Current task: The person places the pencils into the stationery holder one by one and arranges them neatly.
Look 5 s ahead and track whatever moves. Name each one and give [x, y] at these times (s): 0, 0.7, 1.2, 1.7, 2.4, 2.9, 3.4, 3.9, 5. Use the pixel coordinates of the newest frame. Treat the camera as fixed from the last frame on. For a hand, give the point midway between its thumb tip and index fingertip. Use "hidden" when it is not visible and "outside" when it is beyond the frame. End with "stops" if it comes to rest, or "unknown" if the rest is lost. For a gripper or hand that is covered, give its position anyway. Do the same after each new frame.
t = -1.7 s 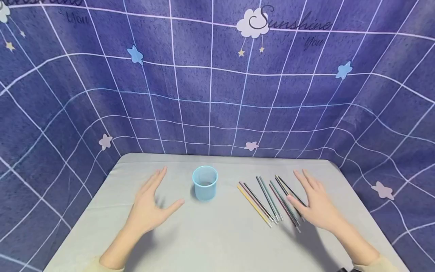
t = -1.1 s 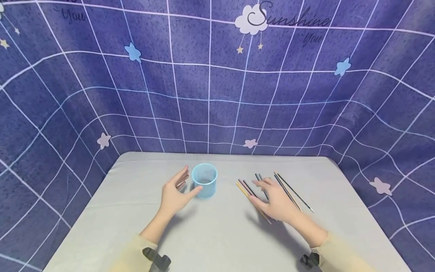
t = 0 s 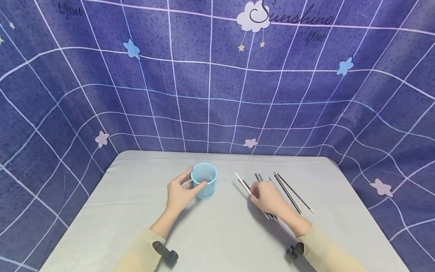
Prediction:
yellow pencil: [252, 196] [233, 148] [210, 146] [203, 163] [198, 172] stops
right hand: [246, 195] [229, 152] [206, 149] [199, 162] [195, 172] [194, 173] [215, 158] [241, 167] [248, 198]

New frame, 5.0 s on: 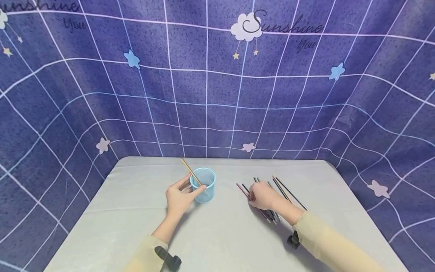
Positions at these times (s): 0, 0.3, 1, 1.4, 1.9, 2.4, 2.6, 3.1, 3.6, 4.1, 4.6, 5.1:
dark red pencil: [254, 203] [252, 203] [247, 162] [237, 147] [220, 145] [209, 157] [206, 164] [203, 173] [198, 173] stops
right hand: [246, 201] [246, 202] [245, 167] [234, 151] [214, 149] [204, 160] [202, 166] [199, 173] [194, 174] [197, 171] [221, 155] [241, 160]

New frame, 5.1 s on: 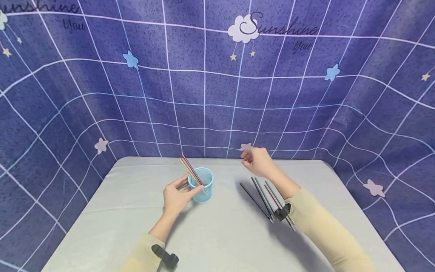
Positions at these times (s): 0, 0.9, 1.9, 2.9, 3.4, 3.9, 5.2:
black pencil: [256, 202] [256, 203] [251, 179] [213, 148] [206, 164] [204, 173] [194, 172]
right hand: [238, 159] [243, 192] [241, 168] [211, 143] [203, 157] [200, 166] [199, 158]

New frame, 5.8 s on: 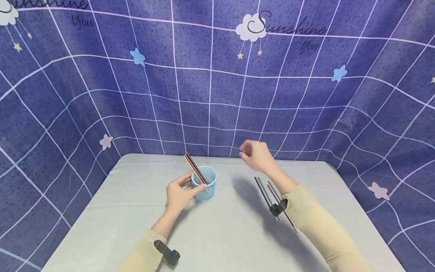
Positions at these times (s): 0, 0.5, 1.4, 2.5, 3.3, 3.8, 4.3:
dark blue pencil: [266, 199] [266, 199] [265, 198] [246, 160] [212, 156] [208, 167] [207, 168]
right hand: [236, 152] [250, 167] [255, 186] [241, 152] [210, 152] [204, 162] [202, 162]

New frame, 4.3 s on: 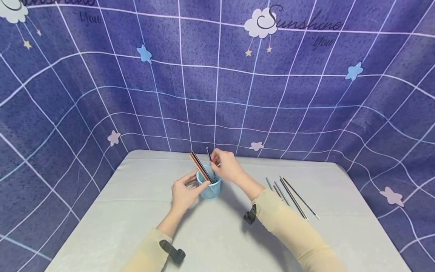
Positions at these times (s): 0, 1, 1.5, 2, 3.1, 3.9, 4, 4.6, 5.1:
light teal pencil: [277, 199] [277, 199] [277, 199] [277, 199] [277, 199] [277, 201] [277, 201] [276, 200] [274, 180]
right hand: [207, 162] [199, 161] [208, 156] [230, 150] [267, 167] [268, 192] [269, 193] [271, 195] [269, 177]

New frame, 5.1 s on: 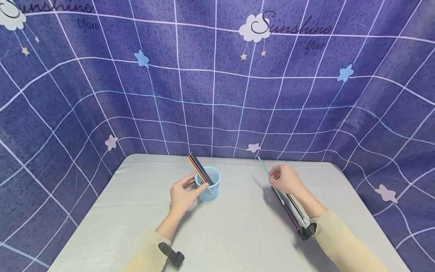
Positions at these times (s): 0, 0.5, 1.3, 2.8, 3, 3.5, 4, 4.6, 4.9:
light teal pencil: [271, 181] [265, 172] [236, 148] [214, 162] [212, 166] [208, 168] [204, 169] stops
right hand: [266, 178] [258, 166] [232, 148] [209, 161] [208, 164] [206, 165] [217, 157] [245, 151] [254, 156]

